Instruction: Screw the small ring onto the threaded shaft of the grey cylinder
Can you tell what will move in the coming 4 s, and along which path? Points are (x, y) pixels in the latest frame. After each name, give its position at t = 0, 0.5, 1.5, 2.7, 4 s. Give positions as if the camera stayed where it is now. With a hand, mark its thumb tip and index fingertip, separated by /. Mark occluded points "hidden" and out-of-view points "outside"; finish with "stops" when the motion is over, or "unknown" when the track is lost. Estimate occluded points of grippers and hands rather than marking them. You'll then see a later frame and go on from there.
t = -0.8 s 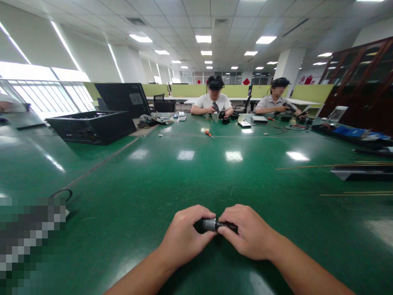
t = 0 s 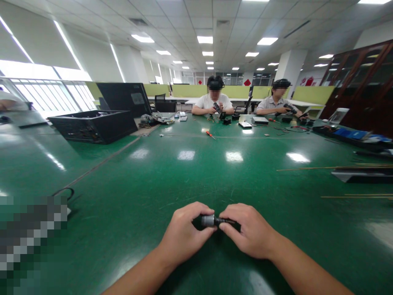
grey cylinder with threaded shaft: (208, 220) (207, 219) (205, 216) (204, 214) (202, 211)
left hand: (213, 226)/(214, 216) (212, 224)/(213, 215) (210, 221)/(210, 211) (207, 218)/(209, 208) (206, 216)/(206, 206)
right hand: (222, 227)/(220, 228) (220, 224)/(219, 226) (222, 222)/(220, 221) (224, 218)/(225, 219) (228, 216)/(228, 214)

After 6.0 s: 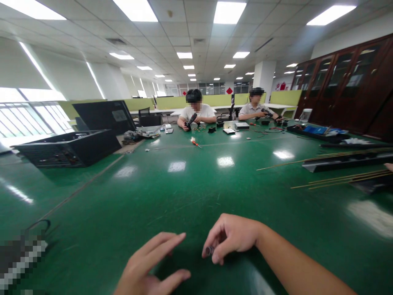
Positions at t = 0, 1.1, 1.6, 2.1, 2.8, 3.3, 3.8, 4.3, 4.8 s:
grey cylinder with threaded shaft: hidden hidden hidden (145, 234) (198, 229) (199, 229) (198, 231) (197, 231) (195, 229)
right hand: (213, 267)/(203, 260) (220, 242)/(211, 229) (219, 241)/(210, 229) (216, 240)/(208, 225) (211, 237)/(204, 226) (210, 234)/(205, 232) (210, 235)/(206, 233) (210, 235)/(206, 233) (208, 232)/(205, 230)

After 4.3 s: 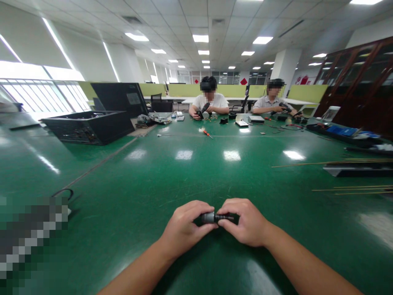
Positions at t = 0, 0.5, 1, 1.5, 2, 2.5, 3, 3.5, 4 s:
grey cylinder with threaded shaft: (208, 218) (206, 215) (205, 215) (203, 213) (202, 213) (201, 211) (200, 210) stops
left hand: (215, 225)/(214, 211) (213, 222)/(212, 210) (212, 222)/(210, 210) (210, 220)/(209, 209) (209, 219)/(207, 207) (208, 218)/(206, 207) (207, 217)/(205, 206) stops
right hand: (221, 223)/(217, 221) (219, 220)/(216, 218) (220, 220)/(217, 217) (220, 218)/(218, 215) (222, 217)/(219, 214) (222, 215)/(219, 213) (223, 214)/(220, 213) (225, 213)/(222, 211) (225, 213)/(223, 210)

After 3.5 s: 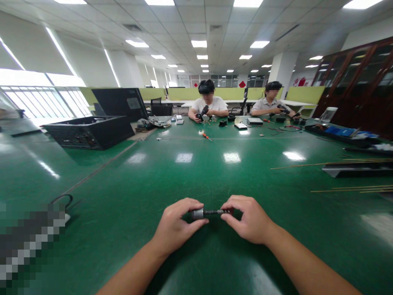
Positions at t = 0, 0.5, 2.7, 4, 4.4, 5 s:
right hand: (224, 216)/(221, 215) (224, 216)/(222, 214) (224, 229)/(215, 214) stops

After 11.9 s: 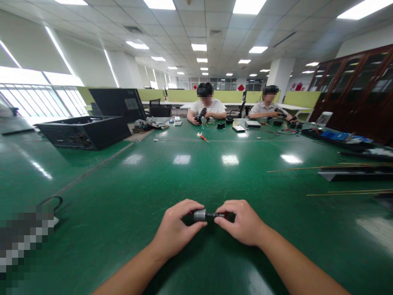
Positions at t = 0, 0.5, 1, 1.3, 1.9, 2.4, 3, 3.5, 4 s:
left hand: (204, 222)/(205, 211) (203, 221)/(204, 210) (203, 221)/(204, 211) (203, 220)/(204, 210) (202, 220)/(203, 209) (201, 219)/(202, 208) (200, 218)/(201, 207) stops

